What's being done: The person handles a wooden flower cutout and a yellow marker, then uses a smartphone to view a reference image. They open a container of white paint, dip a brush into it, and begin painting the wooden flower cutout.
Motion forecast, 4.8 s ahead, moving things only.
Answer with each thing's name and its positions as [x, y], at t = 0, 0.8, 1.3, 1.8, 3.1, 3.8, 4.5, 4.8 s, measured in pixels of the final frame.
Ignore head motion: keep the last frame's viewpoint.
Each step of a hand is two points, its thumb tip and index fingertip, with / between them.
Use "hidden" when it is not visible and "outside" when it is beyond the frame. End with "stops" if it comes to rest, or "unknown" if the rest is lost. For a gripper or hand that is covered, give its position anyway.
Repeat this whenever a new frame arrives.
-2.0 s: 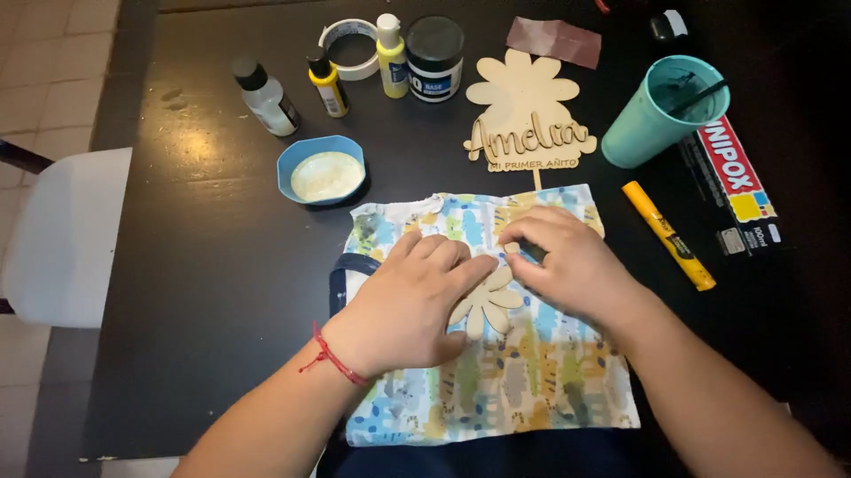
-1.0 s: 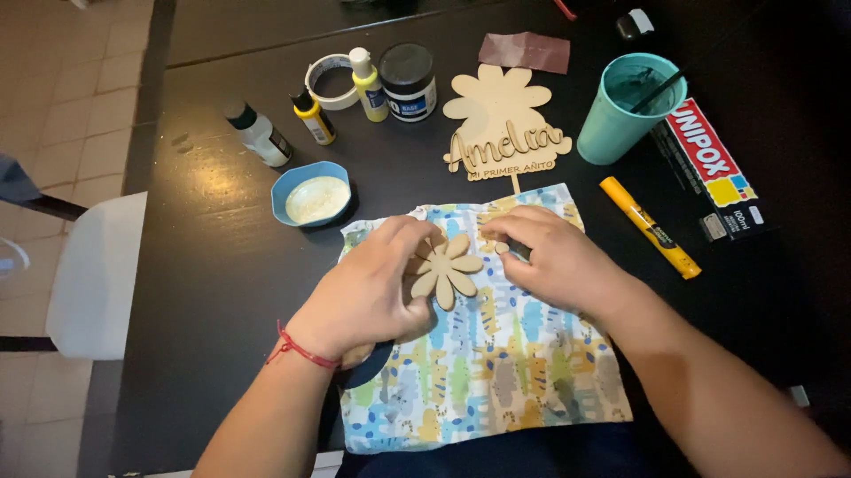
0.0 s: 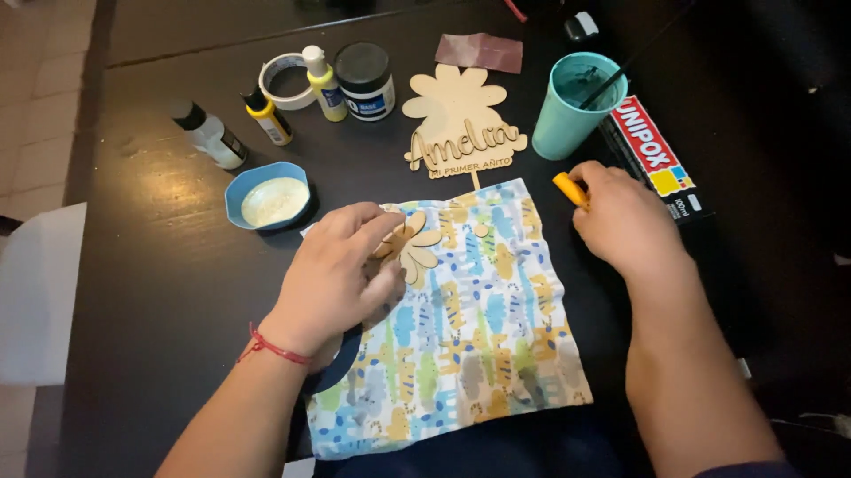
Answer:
small wooden flower cutout: [407, 244] [391, 233] stops
yellow acrylic marker: [580, 197] [494, 275] [689, 316] [666, 445] [713, 465] [738, 307] [739, 235] [569, 323]
yellow marker cap: [568, 187] [434, 299] [626, 327] [598, 437] [660, 439] [607, 321] [627, 253] [517, 357]
left hand: [392, 266]/[401, 217] [434, 317]/[431, 309] [421, 312]/[423, 307] [422, 314]/[424, 305] [424, 300]/[422, 301] [406, 286]/[416, 280] [399, 279]/[409, 275] [403, 277]/[409, 270]
right hand: [584, 212]/[575, 180] [449, 290]/[454, 263] [622, 337]/[615, 324] [605, 421]/[601, 417] [664, 432]/[666, 420] [701, 324]/[700, 298] [603, 282]/[595, 285] [559, 301]/[564, 294]

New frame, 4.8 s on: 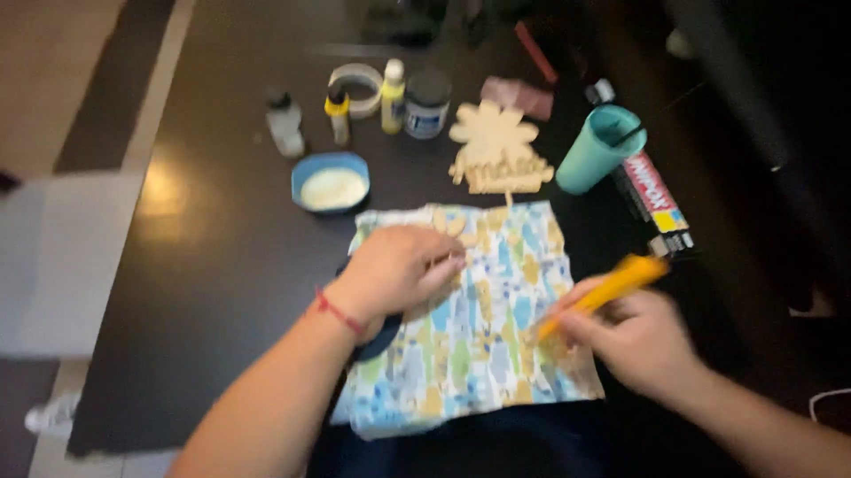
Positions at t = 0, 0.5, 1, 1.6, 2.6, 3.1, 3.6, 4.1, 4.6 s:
yellow acrylic marker: [601, 295] [692, 197] [501, 181] [502, 228] [545, 197] [535, 195] [487, 223] [455, 211] [463, 207]
yellow marker cap: [551, 327] [589, 229] [456, 215] [457, 238] [440, 238] [443, 229] [425, 234] [392, 221] [402, 216]
left hand: [458, 249]/[459, 247] [457, 252]/[459, 248] [449, 232]/[454, 213] [467, 246]/[460, 224] [453, 246]/[454, 240] [450, 238]/[462, 229] [482, 237]/[472, 207] [435, 224]/[425, 201] [440, 214]/[438, 196]
right hand: [592, 278]/[596, 273] [646, 222]/[649, 217] [469, 230]/[473, 206] [460, 238]/[454, 238] [556, 188]/[529, 196] [534, 209]/[519, 186] [499, 231]/[484, 205] [498, 226]/[496, 206] [517, 207]/[506, 227]

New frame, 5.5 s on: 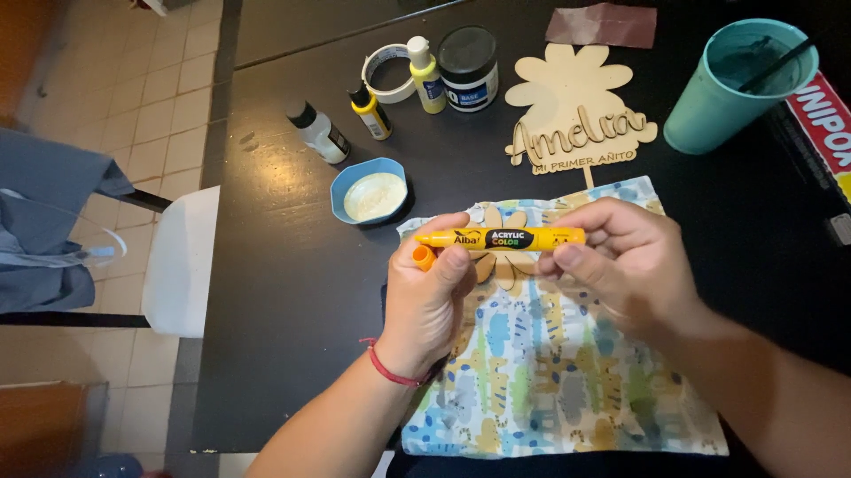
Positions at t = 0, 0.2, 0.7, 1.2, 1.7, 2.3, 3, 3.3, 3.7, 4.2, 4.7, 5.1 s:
left hand: [461, 249]/[466, 220] [462, 251]/[472, 223] [461, 251]/[472, 227] [459, 248]/[465, 226] [451, 244]/[464, 218] [448, 244]/[465, 212] [443, 249]/[462, 214] [447, 249]/[464, 213] [453, 248]/[469, 214] [459, 249]/[471, 210] stops
right hand: [554, 252]/[550, 231] [564, 240]/[555, 246] [572, 231]/[565, 275] [571, 221]/[574, 290] [573, 217]/[564, 290] [571, 223]/[563, 290] [571, 232]/[576, 286] [565, 239]/[563, 268] [555, 267]/[554, 239] [551, 264]/[564, 230] [557, 273]/[572, 245] [560, 269]/[577, 249]

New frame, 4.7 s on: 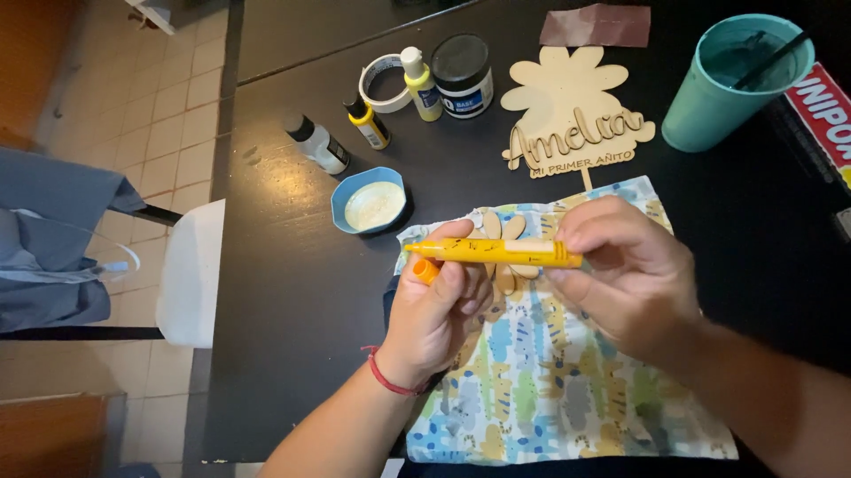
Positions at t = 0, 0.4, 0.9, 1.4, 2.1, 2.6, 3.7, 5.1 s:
yellow acrylic marker: [493, 251] [496, 252] [497, 256] [496, 256] [539, 271] [624, 240] [555, 275] [578, 262]
yellow marker cap: [424, 270] [427, 271] [429, 272] [429, 271] [452, 284] [496, 277] [499, 296] [511, 271]
left hand: [456, 268]/[471, 226] [458, 263]/[476, 228] [462, 268]/[476, 232] [463, 266]/[482, 235] [488, 288]/[508, 250] [496, 295]/[507, 277] [526, 313]/[509, 303] [502, 261]/[510, 258]
right hand: [555, 278]/[568, 249] [558, 274]/[573, 253] [559, 266]/[579, 271] [546, 284]/[576, 277] [561, 301]/[557, 259] [645, 255]/[634, 215] [558, 289]/[557, 271] [560, 268]/[545, 249]

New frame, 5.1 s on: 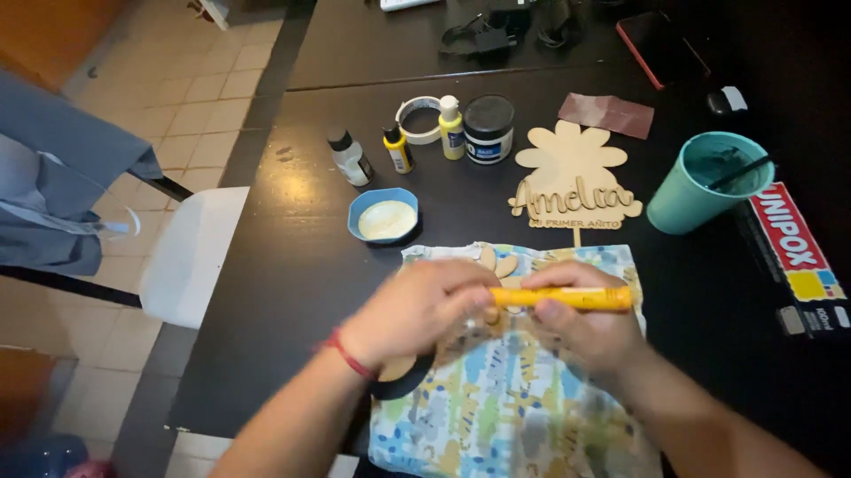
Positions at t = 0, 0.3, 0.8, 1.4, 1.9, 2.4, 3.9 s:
yellow acrylic marker: [556, 299] [561, 293] [594, 260] [580, 264] [690, 234] [614, 296] [618, 306]
yellow marker cap: [499, 296] [500, 280] [530, 238] [521, 247] [632, 285] [603, 245] [605, 251]
left hand: [493, 284]/[499, 286] [443, 145]/[464, 115] [423, 107]/[452, 111] [457, 94]/[428, 99] [490, 87]/[446, 97] [492, 341]/[481, 275] [485, 338]/[481, 276]
right hand: [539, 302]/[530, 284] [553, 290]/[547, 276] [606, 256]/[596, 245] [591, 263]/[582, 251] [719, 232]/[682, 232] [607, 280]/[598, 236] [581, 255]/[599, 210]

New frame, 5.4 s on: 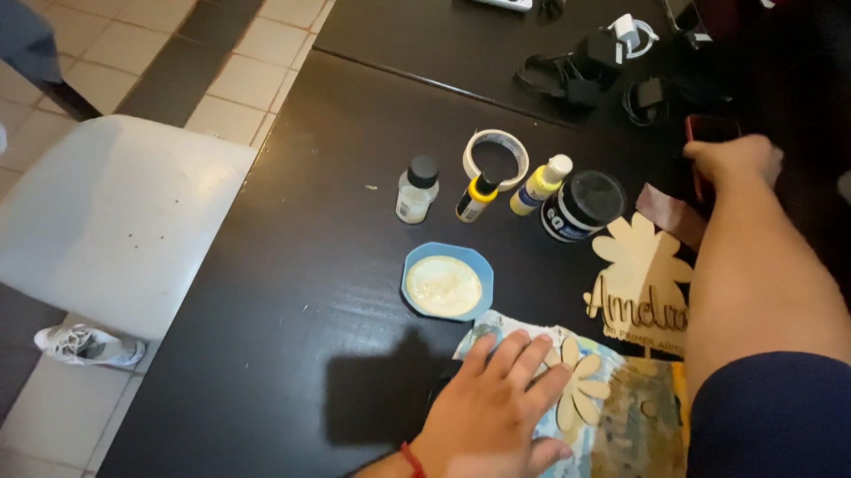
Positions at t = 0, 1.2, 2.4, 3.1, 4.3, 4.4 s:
smartphone in red case: [713, 143] outside [679, 469] [673, 466] [691, 449] [692, 451]
left hand: [562, 456]/[566, 370] [608, 342]/[726, 335] [627, 366]/[645, 335] [629, 363]/[644, 343] [667, 442]/[670, 320] [675, 436]/[671, 321]
right hand: [685, 147]/[753, 150] outside/[624, 391] outside/[617, 420] outside/[608, 424] outside/[619, 404] outside/[620, 406]

